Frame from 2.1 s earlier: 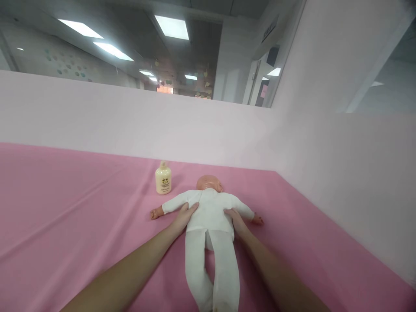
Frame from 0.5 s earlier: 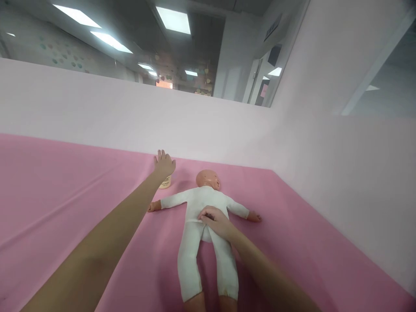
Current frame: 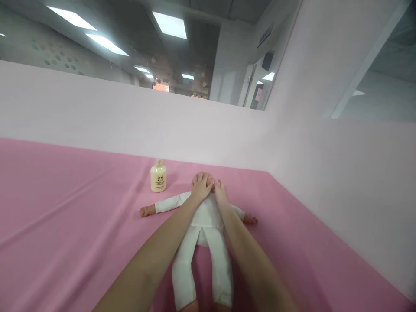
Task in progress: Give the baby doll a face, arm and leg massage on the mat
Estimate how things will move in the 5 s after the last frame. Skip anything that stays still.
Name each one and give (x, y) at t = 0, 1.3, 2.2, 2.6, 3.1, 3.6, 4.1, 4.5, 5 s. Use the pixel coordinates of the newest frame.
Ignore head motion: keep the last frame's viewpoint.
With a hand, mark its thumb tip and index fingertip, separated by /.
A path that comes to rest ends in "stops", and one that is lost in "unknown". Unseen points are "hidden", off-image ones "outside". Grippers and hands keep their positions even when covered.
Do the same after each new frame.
left hand: (213, 183)/(209, 174) (195, 181)/(196, 175) (197, 182)/(199, 174) (199, 181)/(199, 174) (199, 180)/(199, 173) (199, 180)/(197, 173) (199, 180)/(197, 173) (198, 181)/(200, 174) (198, 180)/(196, 173)

